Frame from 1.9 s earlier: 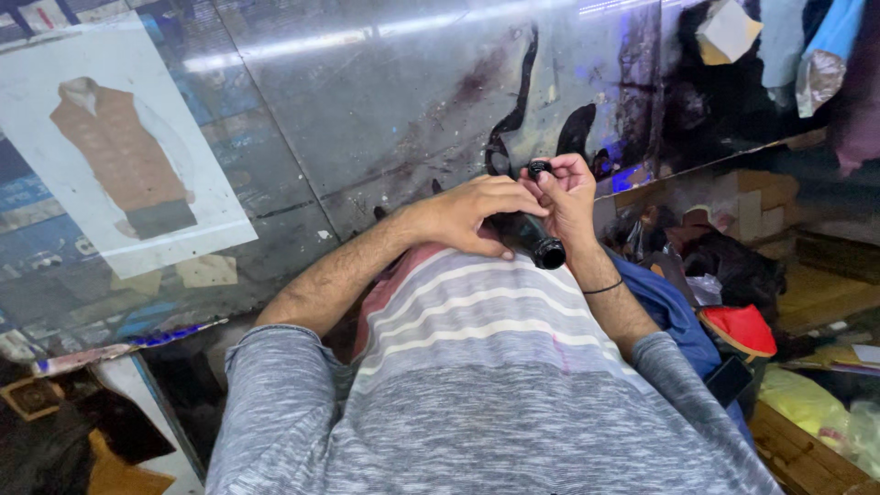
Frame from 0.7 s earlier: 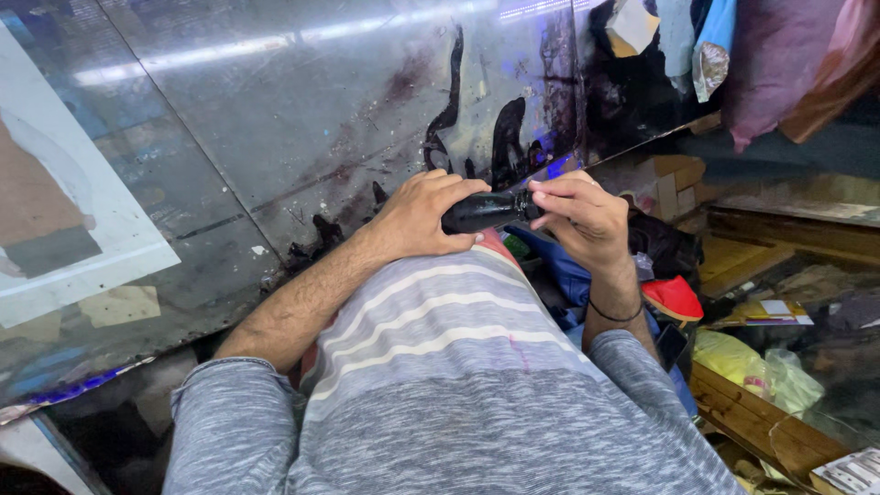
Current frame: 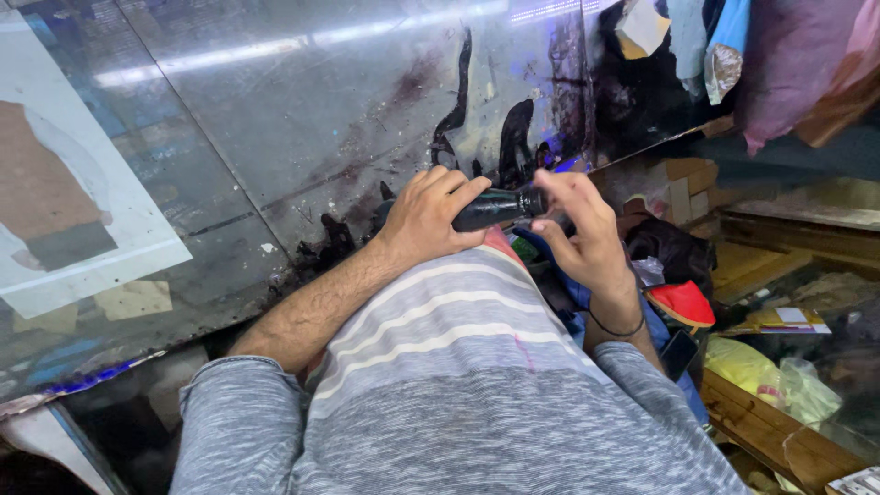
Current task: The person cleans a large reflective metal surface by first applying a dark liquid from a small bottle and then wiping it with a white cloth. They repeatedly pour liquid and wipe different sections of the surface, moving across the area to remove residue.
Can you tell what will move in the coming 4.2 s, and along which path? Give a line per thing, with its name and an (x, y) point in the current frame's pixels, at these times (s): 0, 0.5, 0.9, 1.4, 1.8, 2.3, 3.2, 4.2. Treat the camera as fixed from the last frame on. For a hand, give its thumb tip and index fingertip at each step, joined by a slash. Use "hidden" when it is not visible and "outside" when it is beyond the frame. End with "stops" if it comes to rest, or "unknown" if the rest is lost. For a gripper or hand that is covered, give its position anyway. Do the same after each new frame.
black bottle: (484, 209) (486, 210) (483, 207) (475, 208) (480, 209) (477, 216) (492, 196) (381, 90)
black bottle cap: (535, 201) (535, 205) (532, 204) (526, 205) (535, 209) (527, 218) hidden hidden
crumpled silvery packet: (722, 71) (722, 71) (722, 71) (722, 71) (722, 71) (722, 71) (722, 71) (697, 145)
left hand: (480, 232)/(483, 185) (479, 227)/(485, 183) (475, 224)/(483, 180) (475, 229)/(485, 186) (476, 228)/(488, 185) (476, 245)/(491, 198) (488, 222)/(503, 170) (419, 97)/(407, 60)
right hand: (534, 219)/(539, 185) (530, 225)/(541, 181) (531, 209)/(537, 186) (529, 219)/(535, 193) (528, 223)/(543, 192) (515, 224)/(540, 212) (538, 191)/(552, 202) (674, 161)/(697, 135)

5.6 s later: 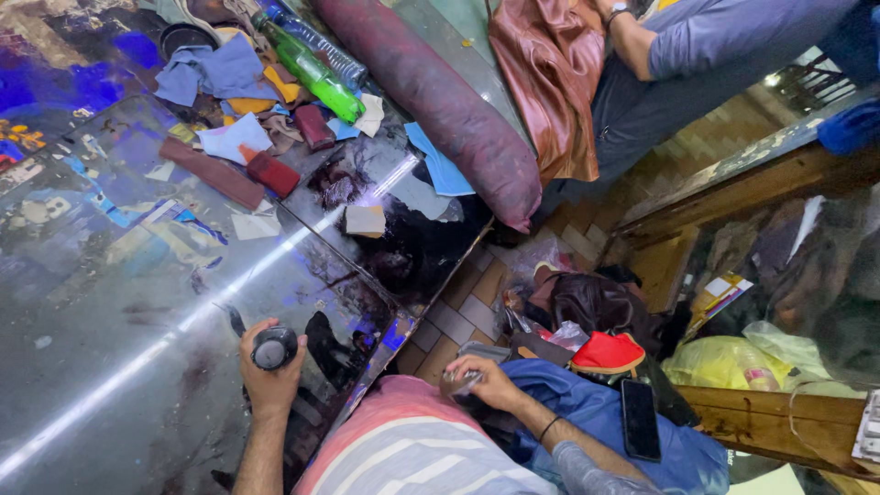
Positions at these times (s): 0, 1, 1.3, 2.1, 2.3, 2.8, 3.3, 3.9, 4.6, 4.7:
black bottle: (274, 346) (271, 361) (274, 358) (282, 354) (273, 356) (280, 353) (277, 354) (276, 359) (269, 362) (269, 369)
black bottle cap: (270, 355) (265, 369) (269, 365) (281, 358) (270, 361) (276, 356) (273, 360) (274, 364) (259, 373) (261, 381)
crumpled silvery packet: (459, 381) (444, 391) (428, 390) (419, 384) hidden hidden hidden hidden hidden hidden
left hand: (305, 339)/(267, 325) (301, 349)/(263, 338) (304, 347)/(264, 336) (308, 347)/(270, 335) (303, 346)/(265, 335) (308, 344)/(272, 334) (305, 344)/(268, 335) (302, 350)/(264, 340) stops
right hand: (466, 390)/(456, 381) (447, 401)/(436, 385) (423, 396)/(418, 379) (411, 390)/(405, 379) (400, 398)/(388, 388) (468, 393)/(461, 402) (462, 394)/(450, 390) (460, 399)/(445, 389) (441, 363)/(443, 354) (451, 354)/(442, 349)

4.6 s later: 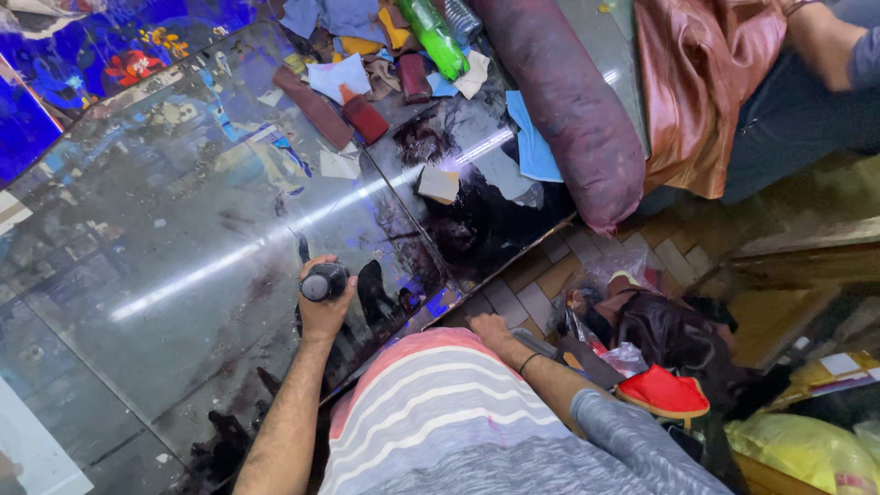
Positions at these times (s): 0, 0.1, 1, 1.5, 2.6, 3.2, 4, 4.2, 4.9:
black bottle: (326, 281) (325, 286) (306, 281) (373, 181) (639, 192) (632, 175) hidden hidden hidden
black bottle cap: (315, 287) (315, 295) (275, 293) (338, 146) (691, 143) hidden hidden hidden hidden
green plastic bottle: (435, 37) (435, 37) (506, 11) (520, 121) (717, 140) (668, 179) hidden hidden hidden
white cloth with pink stain: (473, 74) (473, 74) (473, 74) (473, 74) (473, 74) (473, 74) (475, 230) (471, 163) (420, 108)
square sponge pad: (439, 184) (439, 184) (439, 184) (439, 184) (439, 184) (439, 184) (439, 184) (439, 184) (429, 232)
left hand: (354, 282)/(326, 263) (354, 283)/(326, 264) (343, 276)/(326, 253) (411, 226)/(402, 206) (537, 280)/(521, 226) (419, 308)/(411, 290) (402, 300)/(394, 283) (388, 302)/(379, 286) (394, 302)/(387, 290)
right hand: (471, 340)/(475, 333) (487, 333)/(478, 326) (489, 72)/(511, 50) (492, 158)/(512, 132) (648, 220)/(630, 199) (671, 188)/(671, 157) (480, 234)/(487, 217) (479, 160)/(481, 144) (431, 246)/(435, 217)

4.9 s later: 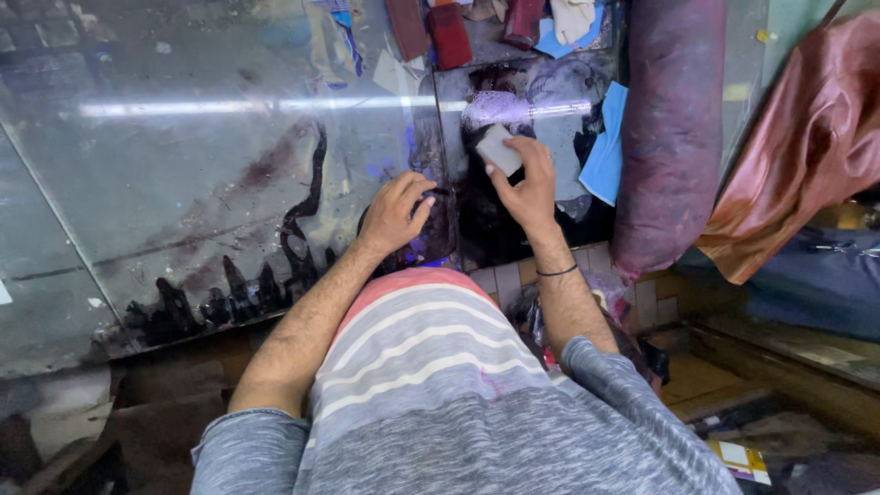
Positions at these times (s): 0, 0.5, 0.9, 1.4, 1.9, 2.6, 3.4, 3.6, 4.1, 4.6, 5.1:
square sponge pad: (499, 150) (529, 129) (527, 123) (515, 49) outside outside outside stops
clear bottle with blue cap: outside outside outside outside outside outside outside outside (679, 28) (407, 192) (288, 188)
blue face mask: (605, 147) (605, 147) (605, 147) (605, 147) (605, 147) (605, 147) (605, 147) (605, 147) (605, 147) (605, 147) (639, 110)
left hand: (431, 201)/(431, 186) (432, 201)/(432, 185) (434, 203)/(434, 187) (434, 206)/(435, 190) (434, 207)/(437, 193) (438, 206)/(441, 195) (438, 203)/(439, 193) (437, 205)/(438, 193) (441, 203)/(438, 179) (440, 211)/(424, 175) (337, 191)/(269, 170)
right hand: (495, 164)/(515, 137) (558, 139)/(530, 130) (558, 135)/(531, 128) (534, 64)/(520, 38) outside outside outside outside (664, 15)/outside (545, 162)/(569, 132) (574, 137)/(626, 128)

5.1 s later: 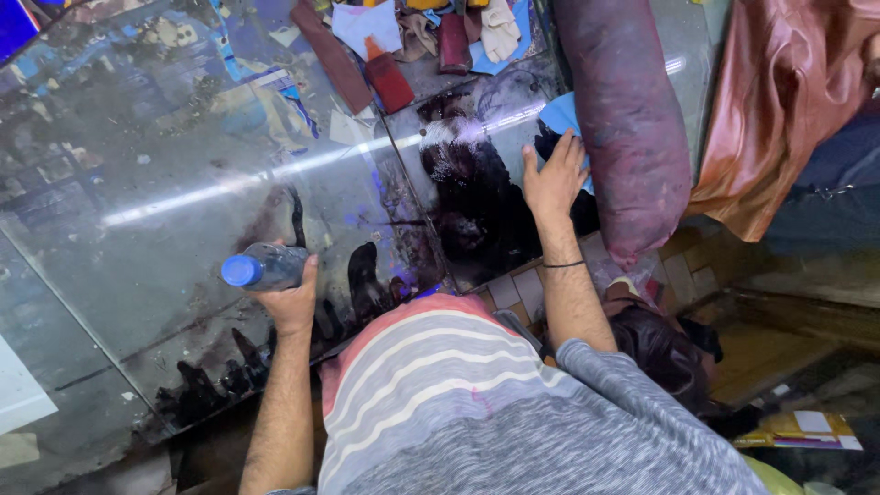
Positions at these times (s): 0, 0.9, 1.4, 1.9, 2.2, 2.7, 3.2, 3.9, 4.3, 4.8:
white cloth with pink stain: (499, 30) (507, 45) (540, 134) (537, 222) (502, 242) (505, 239) (514, 254) (498, 245) stops
clear bottle with blue cap: (271, 267) (283, 285) (285, 289) (294, 279) (312, 271) (329, 281) (345, 283) (368, 290) (361, 289) (364, 284)
blue face mask: (562, 121) (561, 170) stops
left hand: (314, 259)/(249, 256) (325, 273)/(292, 261) (326, 278)/(279, 266) (336, 286)/(263, 265) (344, 281)/(287, 259) (356, 281)/(325, 264) (355, 286)/(356, 265) (373, 296)/(375, 275) (393, 298)/(355, 269) (374, 291)/(367, 265)
right hand: (523, 153)/(571, 133) (502, 60)/(516, 32) (570, 125)/(554, 114) (529, 230)/(535, 216) (497, 263)/(502, 239) (501, 254)/(504, 235) (535, 250)/(523, 239) (495, 256)/(498, 239) stops

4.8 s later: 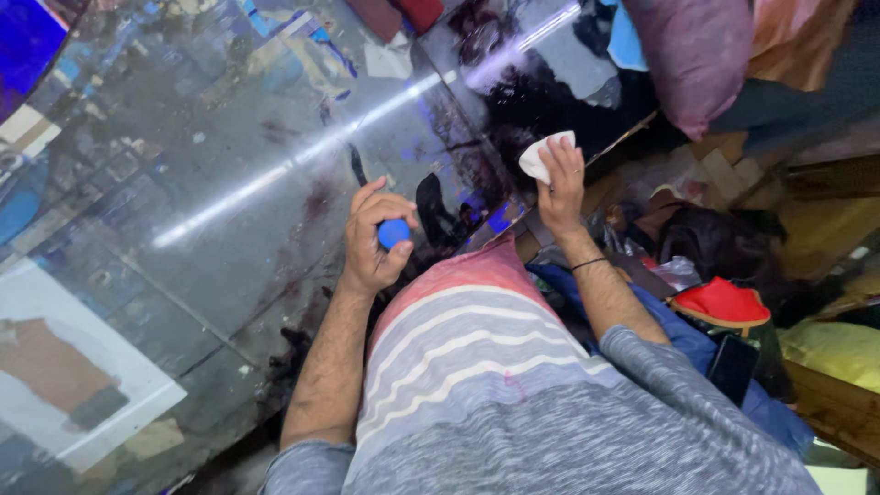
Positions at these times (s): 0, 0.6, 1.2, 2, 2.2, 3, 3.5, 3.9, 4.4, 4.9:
white cloth with pink stain: (545, 155) (551, 156) (561, 133) (531, 144) (526, 147) (521, 142) (534, 187) (452, 101) (537, 139) (511, 72)
clear bottle with blue cap: (396, 232) (397, 211) (473, 93) (460, 43) (456, 42) (325, 269) (293, 319) (298, 310) (311, 295) (309, 282)
left hand: (412, 237)/(400, 210) (405, 220)/(390, 196) (468, 122)/(494, 53) (442, 80)/(474, 36) (443, 81)/(477, 33) (329, 251)/(282, 268) (298, 309)/(242, 359) (328, 280)/(281, 293) (334, 268)/(292, 274) (335, 259)/(289, 265)
right hand: (544, 171)/(545, 147) (543, 173)/(544, 150) (564, 151)/(559, 134) (516, 173)/(521, 140) (511, 178)/(515, 142) (522, 169)/(513, 141) (539, 197)/(525, 183) (472, 107)/(452, 102) (542, 156)/(527, 138) (515, 90)/(499, 75)

